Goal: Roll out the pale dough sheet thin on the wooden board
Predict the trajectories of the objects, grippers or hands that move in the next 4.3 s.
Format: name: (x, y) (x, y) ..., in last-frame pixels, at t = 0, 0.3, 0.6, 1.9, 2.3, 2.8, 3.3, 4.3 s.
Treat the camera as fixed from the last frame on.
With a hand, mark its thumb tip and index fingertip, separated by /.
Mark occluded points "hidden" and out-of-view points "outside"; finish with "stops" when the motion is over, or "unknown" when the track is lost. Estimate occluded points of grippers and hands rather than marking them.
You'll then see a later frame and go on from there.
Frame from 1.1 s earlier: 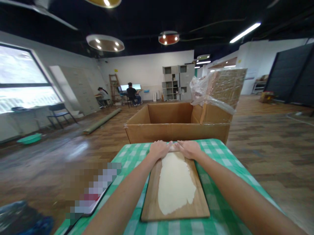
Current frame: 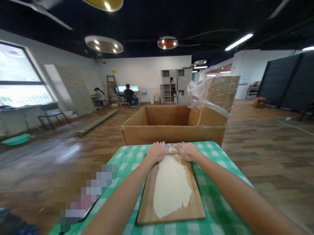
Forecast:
wooden rolling pin: (172, 151) (171, 149) (172, 152) (170, 150) (171, 156) (173, 171) (168, 157) (172, 167)
left hand: (168, 149)/(167, 147) (168, 145)/(169, 143) (169, 150)/(168, 148) (168, 147)/(168, 144) (169, 153)/(164, 149) (167, 174)/(160, 168) (162, 152)/(164, 147) (164, 167)/(164, 163)
right hand: (175, 147)/(177, 148) (173, 142)/(179, 147) (175, 149)/(178, 146) (173, 144)/(177, 148) (175, 156)/(177, 150) (178, 190)/(181, 167) (171, 155)/(175, 150) (175, 181)/(178, 161)

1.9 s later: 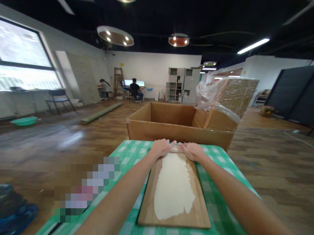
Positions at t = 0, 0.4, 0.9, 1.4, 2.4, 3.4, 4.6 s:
wooden rolling pin: (175, 150) (177, 157) (180, 174) (173, 158) (178, 168) (174, 156) (174, 185)
left hand: (174, 147)/(173, 144) (175, 153)/(169, 148) (174, 176)/(165, 168) (167, 151)/(169, 146) (170, 167)/(169, 163) (169, 152)/(172, 148) (169, 193)/(163, 174)
right hand: (179, 145)/(183, 149) (182, 158)/(183, 151) (186, 196)/(188, 170) (178, 156)/(181, 151) (182, 185)/(185, 163) (179, 153)/(177, 149) (183, 192)/(186, 179)

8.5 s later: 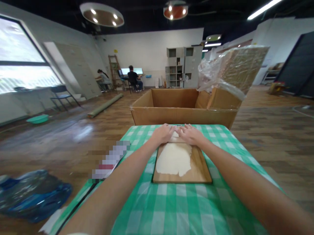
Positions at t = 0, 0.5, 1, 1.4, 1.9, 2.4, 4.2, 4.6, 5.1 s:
wooden rolling pin: (175, 140) (176, 137) (173, 150) (174, 157) (181, 141) (176, 144) (176, 145) stops
left hand: (174, 132)/(173, 131) (176, 132)/(176, 131) (171, 146)/(169, 144) (171, 149)/(170, 146) (180, 131)/(182, 129) (176, 136)/(176, 134) (178, 137)/(175, 135) (175, 143)/(174, 140) (176, 141)/(175, 138)
right hand: (178, 135)/(177, 130) (181, 130)/(180, 125) (176, 153)/(185, 141) (176, 162)/(186, 148) unknown

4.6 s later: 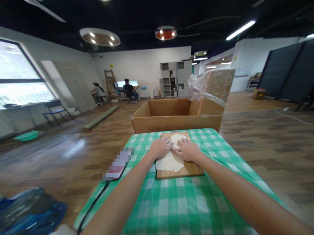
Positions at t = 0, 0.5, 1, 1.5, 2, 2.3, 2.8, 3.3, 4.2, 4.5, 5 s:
wooden rolling pin: (173, 148) (174, 147) (174, 146) (173, 147) (174, 146) (174, 147) (173, 149) (174, 146) (170, 154) (170, 158) (167, 165)
left hand: (173, 143)/(171, 142) (173, 142)/(172, 140) (173, 143)/(172, 141) (173, 142)/(171, 141) (173, 142)/(172, 140) (173, 142)/(171, 140) (172, 143)/(171, 141) (173, 141)/(171, 141) (169, 156)/(167, 147) (170, 163)/(166, 151) (167, 183)/(164, 159)
right hand: (173, 150)/(178, 144) (173, 149)/(178, 141) (174, 150)/(178, 143) (173, 149)/(179, 143) (174, 149)/(178, 143) (174, 149)/(178, 142) (173, 152)/(178, 143) (174, 149)/(177, 142) (170, 167)/(174, 149) (171, 172)/(175, 151) (171, 193)/(172, 160)

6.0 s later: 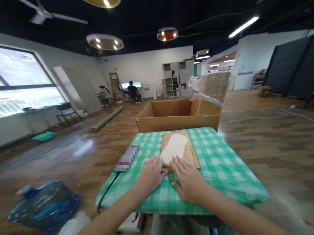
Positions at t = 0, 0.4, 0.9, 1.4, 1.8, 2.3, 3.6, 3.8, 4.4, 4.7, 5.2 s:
wooden rolling pin: (167, 166) (166, 169) (164, 166) (180, 144) (192, 130) (191, 131) (194, 127) stops
pale dough sheet: (173, 149) (173, 149) (172, 150) (175, 151) (181, 148) (182, 146) (184, 144) (183, 145) (182, 151) stops
left hand: (166, 172)/(165, 164) (165, 173)/(165, 160) (163, 156)/(157, 152) (166, 161)/(159, 150) (169, 156)/(168, 158) (165, 154)/(169, 155) (192, 157)/(189, 144) (192, 158)/(189, 146) (186, 142)/(182, 135) (180, 137)/(176, 133) (178, 133)/(176, 132)
right hand: (173, 185)/(170, 162) (173, 185)/(170, 165) (171, 169)/(171, 167) (197, 147)/(194, 149) (194, 131)/(194, 137) (194, 134)/(194, 139) (196, 132)/(196, 137) stops

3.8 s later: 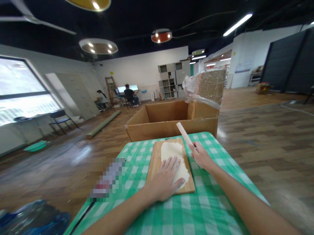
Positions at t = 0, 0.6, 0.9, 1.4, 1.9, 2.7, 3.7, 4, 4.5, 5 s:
wooden rolling pin: (187, 138) (187, 138) (188, 138) (187, 138) (186, 138) (185, 140) (169, 159) (168, 151) (169, 152) (170, 163)
pale dough sheet: (174, 162) (174, 166) (174, 166) (174, 165) (172, 163) (171, 162) (170, 167) stops
left hand: (185, 181)/(182, 161) (179, 155)/(176, 145) (173, 148)/(169, 142) (170, 145)/(168, 142) (167, 148)/(163, 150) (165, 173)/(159, 155) (165, 157)/(164, 149) (164, 144)/(165, 140) (165, 147)/(165, 144) (164, 164)/(165, 159)
right hand: (191, 143)/(190, 148) (191, 144)/(191, 149) (191, 143)/(191, 148) (191, 143)/(191, 149) (190, 144)/(191, 149) (189, 146)/(189, 151) (173, 159)/(174, 149) (173, 147)/(171, 144) (171, 146)/(175, 139) (173, 166)/(178, 151)

